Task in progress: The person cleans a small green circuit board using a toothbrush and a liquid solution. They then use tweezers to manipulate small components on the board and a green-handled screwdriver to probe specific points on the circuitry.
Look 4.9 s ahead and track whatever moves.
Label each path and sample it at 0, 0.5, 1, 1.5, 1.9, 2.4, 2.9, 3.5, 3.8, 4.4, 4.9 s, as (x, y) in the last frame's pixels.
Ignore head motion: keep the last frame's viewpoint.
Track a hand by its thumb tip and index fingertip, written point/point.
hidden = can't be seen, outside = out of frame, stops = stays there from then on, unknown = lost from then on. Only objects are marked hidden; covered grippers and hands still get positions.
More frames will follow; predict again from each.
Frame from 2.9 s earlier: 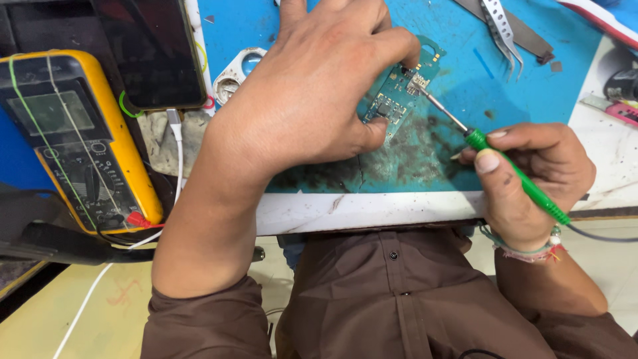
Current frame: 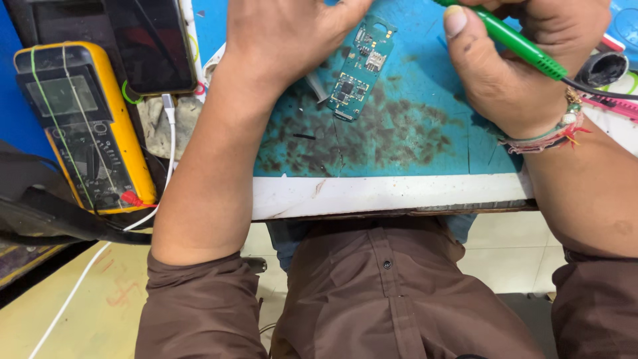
green-handled soldering iron: (488, 24) (464, 19) (574, 28) (521, 68) (518, 79) (504, 80) (502, 85) stops
small green circuit board: (361, 69) (361, 69) (361, 69) (364, 71) (366, 74) (383, 71) stops
right hand: (462, 20)/(466, 22) (451, 28)/(450, 27) (537, 35)/(537, 9) (501, 55)/(510, 51) (495, 73)/(509, 71) (483, 73)/(497, 66) (480, 79)/(498, 75) stops

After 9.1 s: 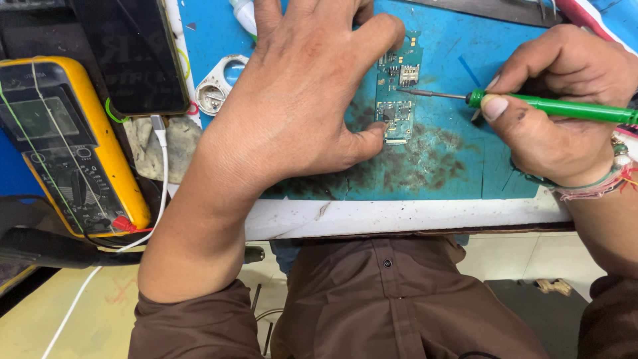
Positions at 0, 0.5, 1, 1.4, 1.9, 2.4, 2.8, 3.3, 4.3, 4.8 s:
green-handled soldering iron: (517, 103) (519, 101) (516, 102) (517, 102) (558, 94) (572, 74) (591, 54) (583, 58) (500, 73) (503, 73)
white and green squeeze tube: (245, 18) (245, 18) (245, 18) (245, 18) (245, 18) (245, 18) (288, 52) (313, 63) (317, 68) (318, 67)
left hand: (376, 129)/(385, 45) (380, 130)/(383, 44) (376, 130)/(384, 42) (376, 131)/(384, 44) (338, 84)/(352, 27) (261, 17)/(240, 19) (308, 51)/(254, 48) (304, 78)/(298, 53) (310, 83)/(301, 57) (308, 85)/(301, 57)
right hand: (493, 97)/(509, 88) (492, 97)/(508, 87) (493, 97)/(509, 89) (494, 96)/(509, 90) (536, 84)/(557, 78) (555, 58)/(562, 64) (576, 58)/(561, 60) (561, 49)/(558, 56) (469, 67)/(475, 56) (473, 68)/(479, 54)

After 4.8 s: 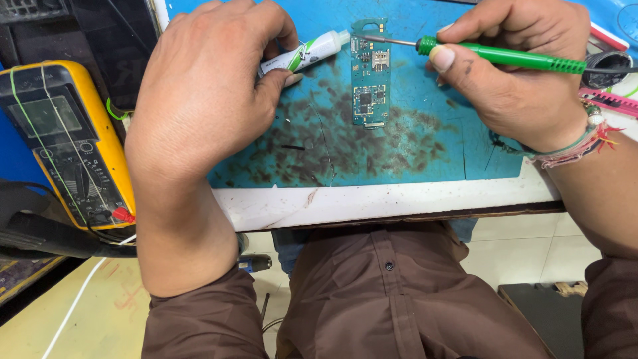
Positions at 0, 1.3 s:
green-handled soldering iron: (471, 52) (482, 72)
left hand: (289, 72)/(280, 46) (348, 104)/(344, 54)
right hand: (442, 50)/(447, 37) (457, 66)/(467, 63)

